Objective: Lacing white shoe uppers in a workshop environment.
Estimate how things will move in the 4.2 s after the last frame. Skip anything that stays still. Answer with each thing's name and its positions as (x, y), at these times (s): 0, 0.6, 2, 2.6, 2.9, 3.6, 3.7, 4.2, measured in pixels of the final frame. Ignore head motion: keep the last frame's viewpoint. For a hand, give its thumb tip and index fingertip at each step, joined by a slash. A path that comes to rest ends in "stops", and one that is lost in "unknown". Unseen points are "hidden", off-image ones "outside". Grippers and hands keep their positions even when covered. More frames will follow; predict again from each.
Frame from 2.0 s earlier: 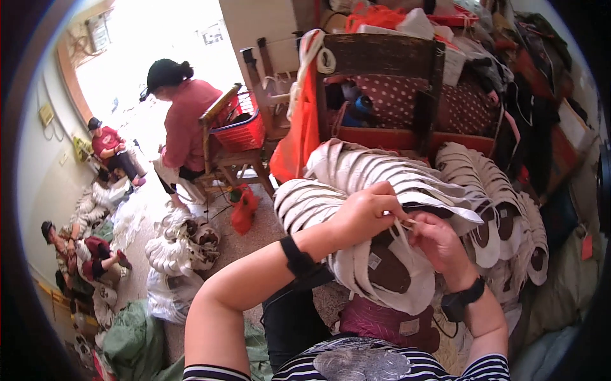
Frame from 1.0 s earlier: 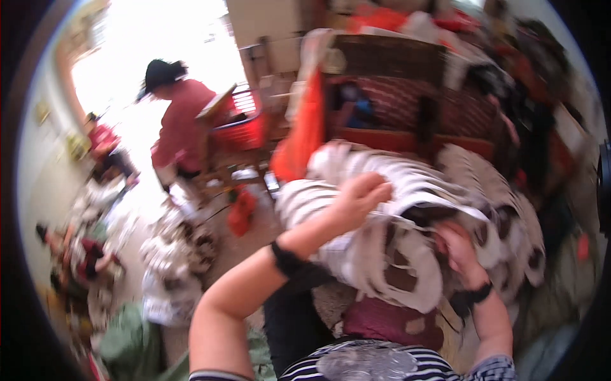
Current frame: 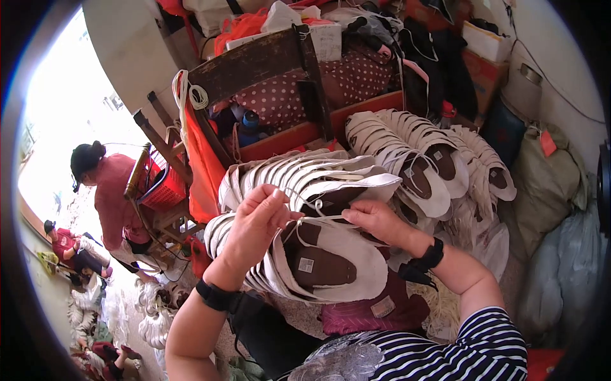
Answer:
bundle of white shoe uppers: (301, 221) (299, 223) (327, 227) (472, 147) (509, 110) (472, 124) (469, 126) (469, 133)
white tying string: (310, 215) (261, 205) hidden hidden hidden hidden hidden hidden
left hand: (280, 193)/(281, 202) (199, 209)/(207, 214) (280, 301)/(277, 287) (288, 299)/(299, 283) (268, 297)/(279, 290) (250, 319)/(264, 313) (244, 325)/(257, 317) (234, 345)/(247, 339)
right hand: (346, 212)/(353, 224) (357, 217)/(362, 228) (308, 226)/(303, 208) (496, 156)/(484, 163) (523, 103)/(519, 101) (469, 149)/(476, 140) (460, 146)/(463, 141) (363, 240)/(346, 225)

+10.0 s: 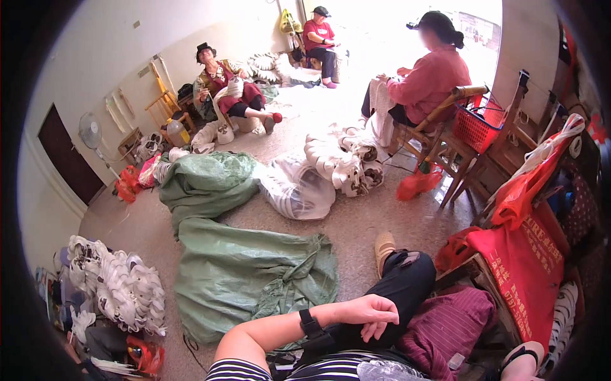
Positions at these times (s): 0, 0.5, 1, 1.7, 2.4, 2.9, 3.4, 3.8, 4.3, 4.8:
green woven sack: (253, 276) (253, 276) (253, 276) (253, 276) (253, 276) (253, 276) (239, 298) (240, 293) (237, 292) (243, 289)
left hand: (396, 315)/(396, 323) (395, 316)/(397, 323) (389, 316)/(390, 325) (306, 296)/(308, 297) (250, 322)/(240, 326) (263, 318)/(266, 317) (175, 332)/(173, 333) (252, 320)/(248, 317) (235, 316)/(207, 303) (223, 316)/(208, 307)

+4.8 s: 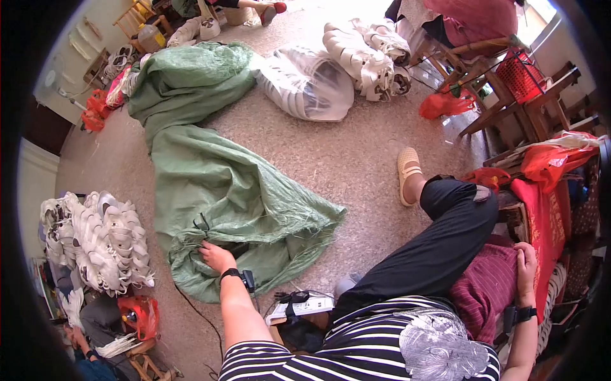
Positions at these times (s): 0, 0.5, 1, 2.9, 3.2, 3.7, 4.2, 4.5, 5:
green woven sack: (239, 211) (249, 215) (289, 211) (274, 220) (269, 221) (267, 224) (264, 222) (270, 222) (261, 225)
left hand: (216, 249)/(197, 242) (234, 235)/(239, 230) (312, 238)/(320, 235) (260, 204)/(266, 196) (249, 183)/(244, 184) (257, 247)/(252, 240) (220, 207)/(217, 201) (273, 234)/(270, 230) (242, 232)/(239, 220)

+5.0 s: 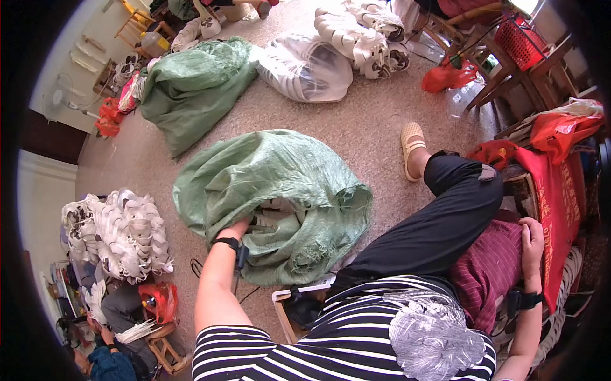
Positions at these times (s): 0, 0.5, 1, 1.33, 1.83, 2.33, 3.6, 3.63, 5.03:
green woven sack: (272, 202) (276, 202) (276, 201) (274, 199) (313, 189) (342, 152) (328, 161) (328, 160) (343, 169)
bundle of white shoe uppers: (271, 211) (271, 211) (271, 211) (287, 208) (395, 178) (393, 133) (308, 198) stops
left hand: (255, 209)/(252, 199) (267, 202)/(264, 196) (264, 205)/(263, 203) (256, 209)/(256, 209) (313, 176)/(317, 183) (343, 150)/(348, 157) (339, 205)/(334, 195) (348, 205)/(343, 196) (328, 98)/(329, 90)
right hand: (526, 227)/(523, 223) (530, 233)/(527, 229) (531, 238)/(528, 235) (529, 237)/(527, 233) (527, 235)/(526, 230) (523, 234)/(523, 230) unknown

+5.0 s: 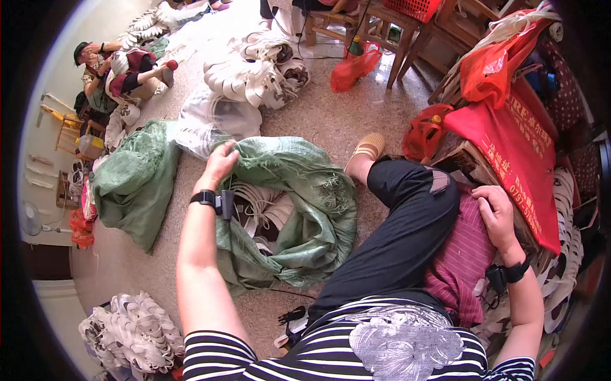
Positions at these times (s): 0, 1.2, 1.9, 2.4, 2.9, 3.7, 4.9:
green woven sack: (284, 211) (277, 209) (277, 209) (267, 209) (256, 231) (260, 217) (273, 211)
bundle of white shoe uppers: (263, 213) (263, 213) (267, 205) (252, 230) (204, 263) (259, 175) (309, 149)
left hand: (239, 156)/(238, 146) (277, 208)/(279, 202) (275, 218)/(269, 220) (251, 212)/(252, 220) (167, 229)/(171, 231) (226, 181)/(233, 180) (264, 148)/(261, 144)
right hand: (484, 202)/(480, 197) (482, 203)/(481, 198) (407, 218)/(407, 213) (330, 232)/(308, 220) (362, 203)/(356, 197) (318, 228)/(300, 179) (338, 186)/(339, 178)

